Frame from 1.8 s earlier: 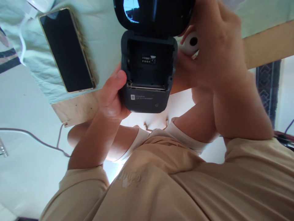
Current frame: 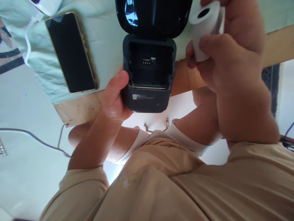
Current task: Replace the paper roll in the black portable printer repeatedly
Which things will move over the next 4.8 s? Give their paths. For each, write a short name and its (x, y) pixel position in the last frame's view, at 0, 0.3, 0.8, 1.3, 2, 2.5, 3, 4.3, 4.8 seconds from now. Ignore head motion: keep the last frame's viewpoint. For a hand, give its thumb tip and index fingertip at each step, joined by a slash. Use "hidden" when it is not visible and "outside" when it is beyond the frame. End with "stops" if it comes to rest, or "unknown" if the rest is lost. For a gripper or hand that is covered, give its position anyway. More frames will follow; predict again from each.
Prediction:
black portable printer: (149, 64) (153, 65) (150, 69) (150, 63) (145, 61) (144, 60) (152, 60) (147, 70) (149, 71)
white paper roll with narrow core: (205, 29) (188, 42) (161, 61) (153, 71) (148, 73) (146, 73) (152, 76) (149, 102) (150, 102)
left hand: (124, 66)/(139, 69) (133, 65)/(145, 67) (136, 66)/(147, 62) (130, 69)/(141, 68) (141, 85)/(132, 54) (142, 85)/(134, 55) (148, 90)/(136, 52) unknown

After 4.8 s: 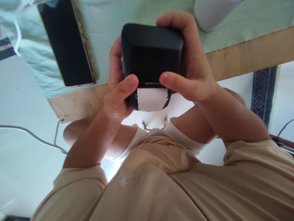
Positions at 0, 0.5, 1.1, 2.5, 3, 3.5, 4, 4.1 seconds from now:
black portable printer: (152, 65) (153, 65) (152, 65) (155, 62) (161, 60) (159, 60) (158, 60) (157, 59)
white paper roll with narrow core: (152, 98) (153, 98) (151, 98) (159, 71) (162, 76) (289, 10) (264, 20) (229, 32)
right hand: (164, 85)/(155, 23) (165, 89)/(155, 27) (181, 59)/(167, 33) (171, 64)/(162, 49) (169, 81)/(158, 62) outside (236, 35)/(234, 17) (208, 44)/(214, 23)

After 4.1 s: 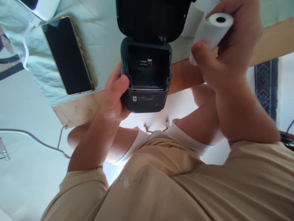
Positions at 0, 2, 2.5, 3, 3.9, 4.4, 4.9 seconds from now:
white paper roll with narrow core: (211, 36) (180, 37) stops
white paper roll with wide black core: (195, 18) (204, 6) hidden hidden (190, 75) (170, 63) (157, 56)
left hand: (126, 70)/(140, 57) (120, 72)/(138, 60) (122, 70)/(137, 60) (121, 68)/(140, 59) (120, 69)/(139, 60) (122, 69)/(140, 60) (125, 71)/(139, 61)
right hand: (193, 48)/(199, 28) (196, 29)/outside unknown

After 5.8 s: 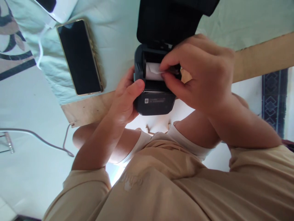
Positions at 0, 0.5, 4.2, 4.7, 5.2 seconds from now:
black portable printer: (157, 69) (152, 70) (149, 73) (151, 74) (159, 70)
white paper roll with wide black core: (155, 71) (151, 82) (149, 101) (149, 105) (162, 79)
left hand: (143, 75)/(150, 71) (137, 79)/(141, 76) (122, 59)/(148, 60) (127, 59)/(144, 65) (135, 70)/(147, 72)
right hand: (167, 65)/(159, 69) (159, 92)/(144, 85) unknown

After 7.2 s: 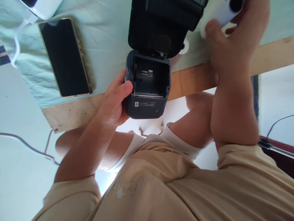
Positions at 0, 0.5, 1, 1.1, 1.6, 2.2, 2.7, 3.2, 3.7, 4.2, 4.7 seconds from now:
white paper roll with narrow core: (184, 47) (184, 47) (187, 47) (188, 52) (180, 62) (192, 45) (184, 54) (191, 65) (152, 73) (150, 79) (145, 86)
white paper roll with wide black core: (222, 15) (215, 29) stops
left hand: (132, 76)/(144, 67) (133, 75)/(143, 70) (131, 76)/(141, 72) (131, 76)/(140, 74) (129, 74)/(141, 69) (130, 74)/(142, 72) (130, 75)/(142, 72) (131, 75)/(142, 69) (126, 77)/(140, 69) (120, 77)/(135, 78) (141, 93)/(136, 71)
right hand: (208, 26)/(223, 11) (181, 56)/(185, 30) (177, 65)/(190, 36) (184, 62)/(192, 41) (174, 63)/(179, 48) (197, 48)/(198, 25) (186, 60)/(183, 31) (174, 74)/(174, 25) (156, 69)/(147, 75) (157, 89)/(150, 88) (150, 106)/(148, 100)

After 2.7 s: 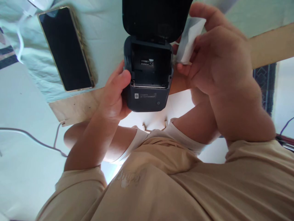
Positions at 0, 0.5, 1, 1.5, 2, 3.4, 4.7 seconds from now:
black portable printer: (148, 64) (148, 64) (149, 63) (147, 65) (145, 64) (146, 63) (146, 70)
white paper roll with narrow core: (189, 40) (197, 49) (154, 61) (152, 68) (147, 75) (147, 81) (148, 99)
left hand: (130, 64)/(142, 62) (131, 65)/(143, 59) (126, 67)/(142, 59) (120, 68)/(136, 69) (141, 84)/(137, 61) (140, 90)/(128, 52) (142, 94)/(125, 47)
right hand: (191, 46)/(189, 11) (177, 61)/outside (157, 57)/(149, 64) (159, 79)/(152, 78) (151, 98)/(150, 92) unknown

